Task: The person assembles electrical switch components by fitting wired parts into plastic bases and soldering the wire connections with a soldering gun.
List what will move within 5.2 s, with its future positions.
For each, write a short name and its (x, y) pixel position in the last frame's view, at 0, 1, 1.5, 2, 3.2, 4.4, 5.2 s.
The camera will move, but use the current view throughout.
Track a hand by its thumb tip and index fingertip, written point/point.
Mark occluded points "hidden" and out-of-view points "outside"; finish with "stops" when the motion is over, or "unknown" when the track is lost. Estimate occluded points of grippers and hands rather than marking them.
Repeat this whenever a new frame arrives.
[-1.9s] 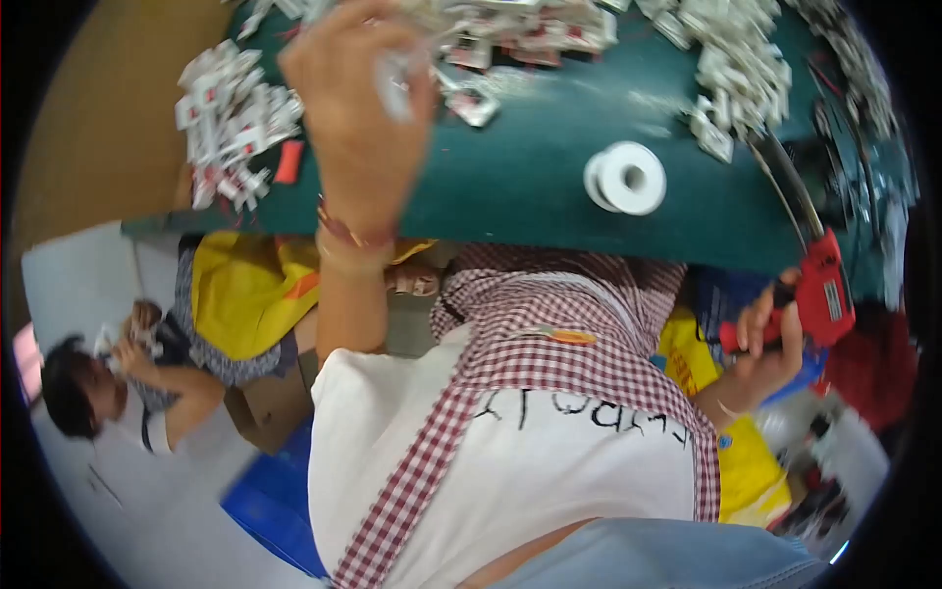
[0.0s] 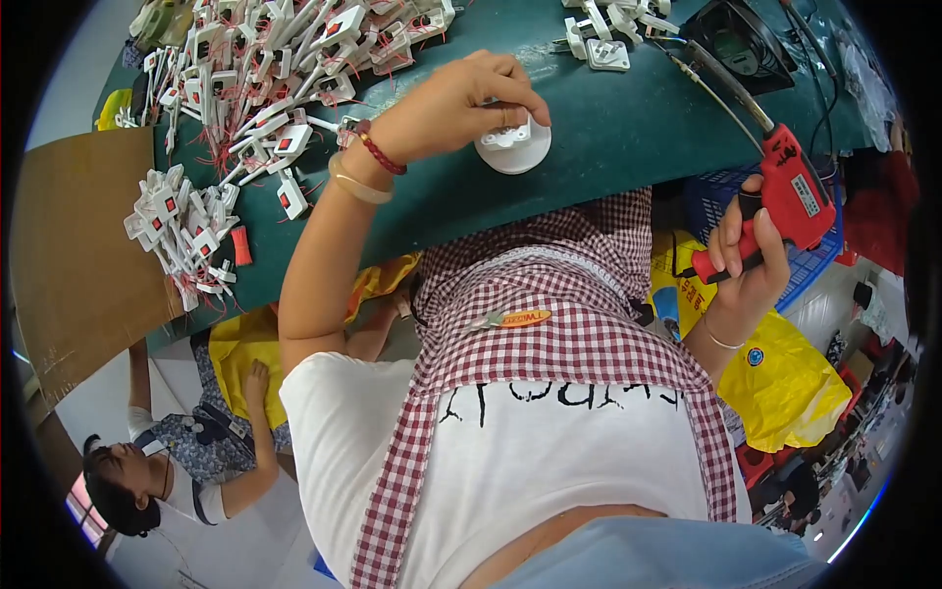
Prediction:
red soldering gun: (789, 184) (785, 167) (762, 132) (632, 95) (602, 84) (711, 210) (709, 214)
white square plug base: (505, 130) (536, 134) stops
white switch housing with stem and red wires: (334, 90) (349, 129) (530, 65) (515, 173) (506, 178) (499, 139) (504, 135)
left hand: (522, 125)/(542, 124) (337, 140)/(346, 103) (553, 95)/(531, 32) (552, 187)/(560, 142) (521, 166)/(514, 156) (513, 131)/(499, 128) (521, 130)/(508, 126)
right hand: (764, 213)/(749, 178) (759, 201)/(743, 163) (660, 152)/(693, 98) (565, 148)/(594, 101) (558, 146)/(557, 131) (674, 263)/(676, 225) (673, 263)/(669, 273)

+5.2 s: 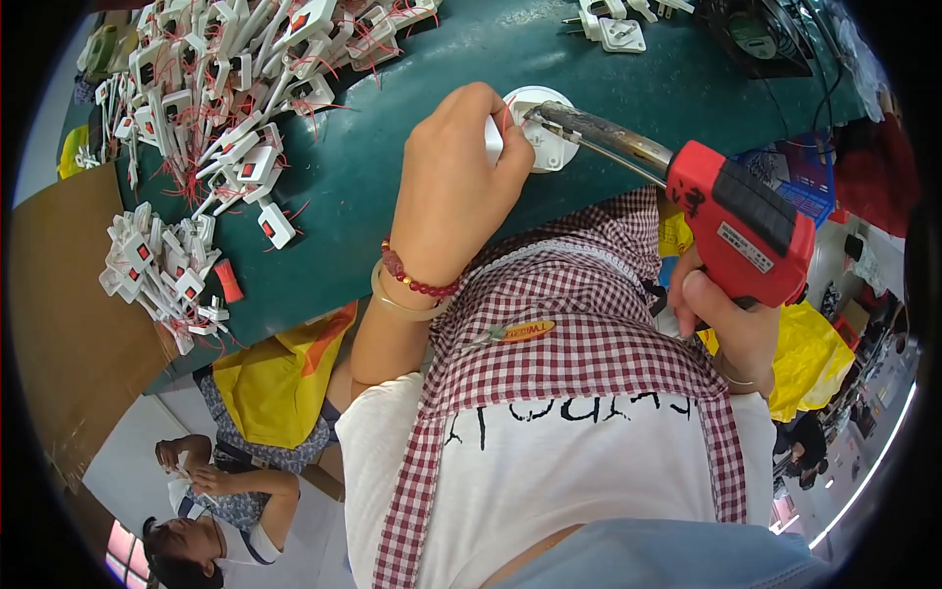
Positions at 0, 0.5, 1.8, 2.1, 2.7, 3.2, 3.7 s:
red soldering gun: (726, 215) (747, 230) (647, 106) (630, 87) (770, 153) (754, 178) (753, 181)
white switch housing with stem and red wires: (493, 138) (494, 139) (507, 162) (516, 164) (495, 160) (484, 164) (484, 165)
left hand: (510, 129)/(495, 126) (509, 130)/(495, 124) (532, 142)/(520, 132) (549, 153)/(541, 140) (526, 147)/(513, 144) (519, 149)/(506, 147) (518, 154)/(505, 152)
right hand: (691, 272)/(685, 278) (699, 284)/(703, 233) (595, 155)/(584, 121) (576, 142)/(585, 105) (719, 198)/(720, 145) (746, 226)/(727, 187) (736, 241)/(733, 198)

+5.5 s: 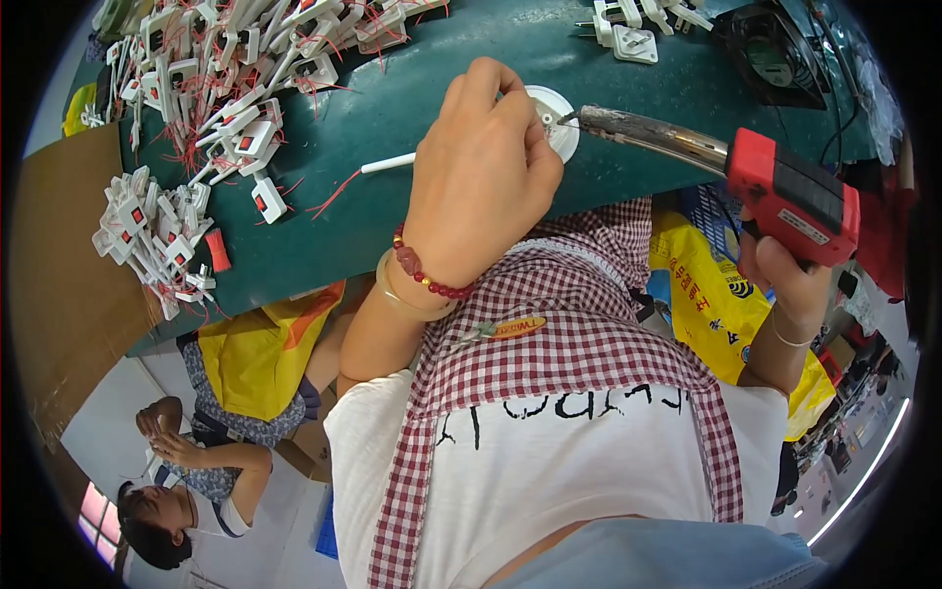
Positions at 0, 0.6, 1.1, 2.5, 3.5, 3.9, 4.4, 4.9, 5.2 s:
red soldering gun: (780, 191) (793, 194) (812, 222) (836, 224) (818, 196) (817, 192) (812, 186) (812, 187) (810, 179)
white square plug base: hidden hidden hidden (537, 4) (521, 119) (517, 126) (522, 130) stops
right hand: (755, 250)/(751, 205) (769, 245)/(756, 205) (796, 248)/(777, 218) (820, 246)/(803, 212) (800, 215)/(780, 182) (798, 213)/(778, 179) (795, 208)/(773, 174) stops

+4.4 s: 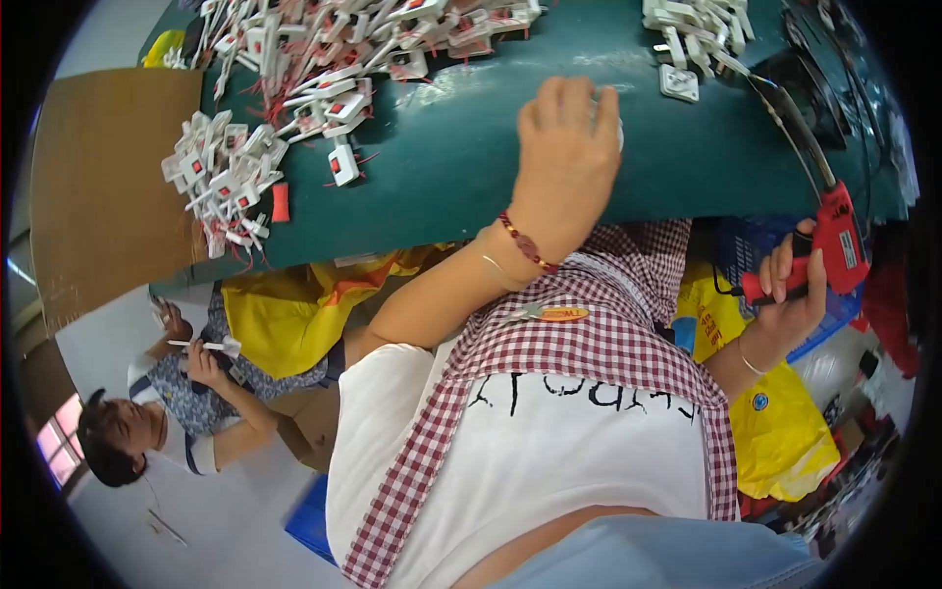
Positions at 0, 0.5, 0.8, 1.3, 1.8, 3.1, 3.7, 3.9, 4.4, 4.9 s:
red soldering gun: (836, 233) (836, 234) (835, 225) (812, 177) (721, 117) (692, 102) (771, 249) (761, 261) (746, 264) (746, 258)
white switch housing with stem and red wires: hidden hidden (338, 94) (625, 102) (617, 145) (589, 175) (560, 136) stops
left hand: (606, 147)/(608, 90) (333, 83)/(333, 56) (316, 46)/(319, 26) (613, 104)/(639, 47) (623, 172)/(650, 105) (609, 171)/(606, 153) (579, 136)/(572, 130) stops
right hand: (819, 251)/(803, 219) (819, 250)/(804, 219) (818, 247)/(802, 216) (740, 184)/(764, 140) (661, 142)/(686, 117) (646, 134)/(647, 128) (727, 277)/(729, 242) (720, 291)/(723, 257) (700, 297)/(708, 263) (698, 294)/(707, 262)

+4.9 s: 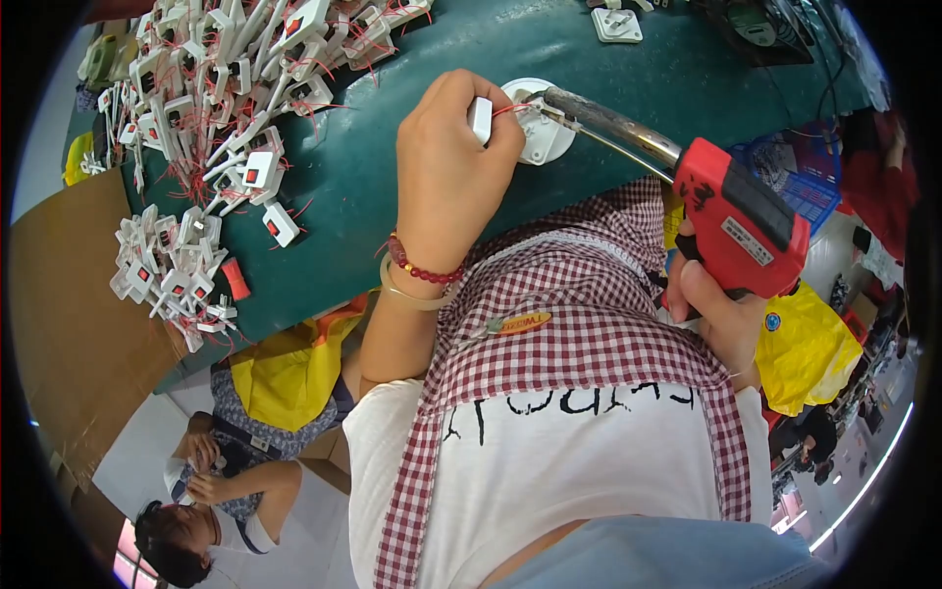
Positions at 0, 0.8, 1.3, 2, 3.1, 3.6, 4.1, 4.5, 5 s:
red soldering gun: (729, 211) (721, 230) (718, 226) (715, 236) (710, 235) (731, 246) (757, 219) (660, 112) (652, 112)
white switch housing with stem and red wires: (481, 121) (487, 121) (489, 121) (491, 120) (493, 123) (491, 121) (493, 124) (494, 126) (505, 157)
right hand: (682, 267)/(685, 222) (661, 293)/(669, 259) (660, 295)/(668, 259) (651, 297)/(661, 268) (651, 298)/(660, 261) (657, 312)/(669, 268) (689, 255)/(701, 207) (613, 152)/(604, 99) (599, 148)/(584, 107)

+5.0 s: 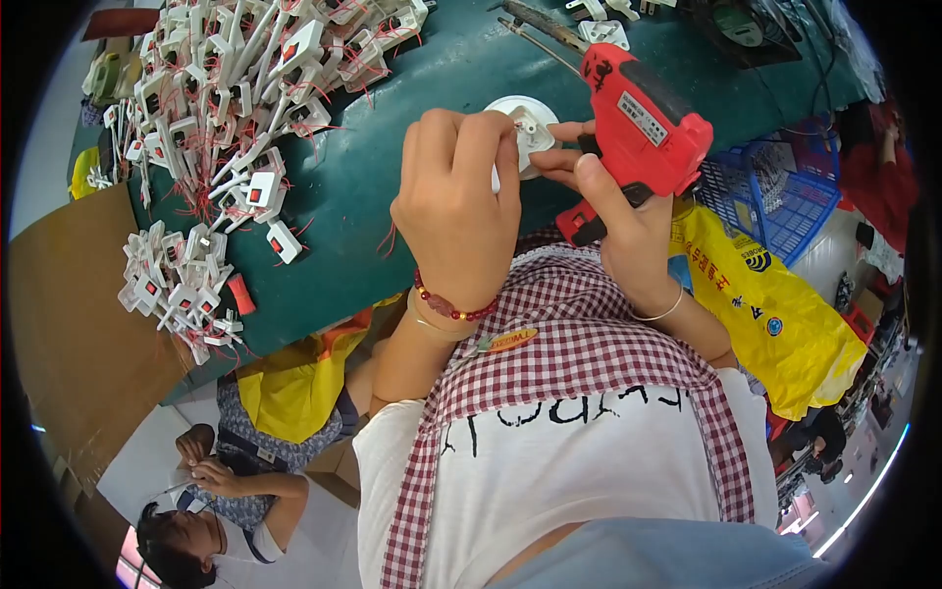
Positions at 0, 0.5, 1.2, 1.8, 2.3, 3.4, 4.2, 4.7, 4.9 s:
red soldering gun: (637, 122) (700, 140) (649, 136) (739, 160) (746, 201) (749, 208) (746, 209) (763, 209) (767, 204)
left hand: (502, 135)/(497, 136) (514, 145)/(502, 146) (502, 144)/(494, 140) (512, 147)/(500, 147) (514, 156)/(501, 152) stops
right hand: (585, 161)/(570, 120) (652, 170)/(643, 133) (605, 178)/(578, 126) (695, 205)/(684, 157) (714, 262)/(713, 207) (715, 268)/(719, 218) (712, 269)/(716, 217) (722, 267)/(729, 208) (732, 255)/(730, 201)

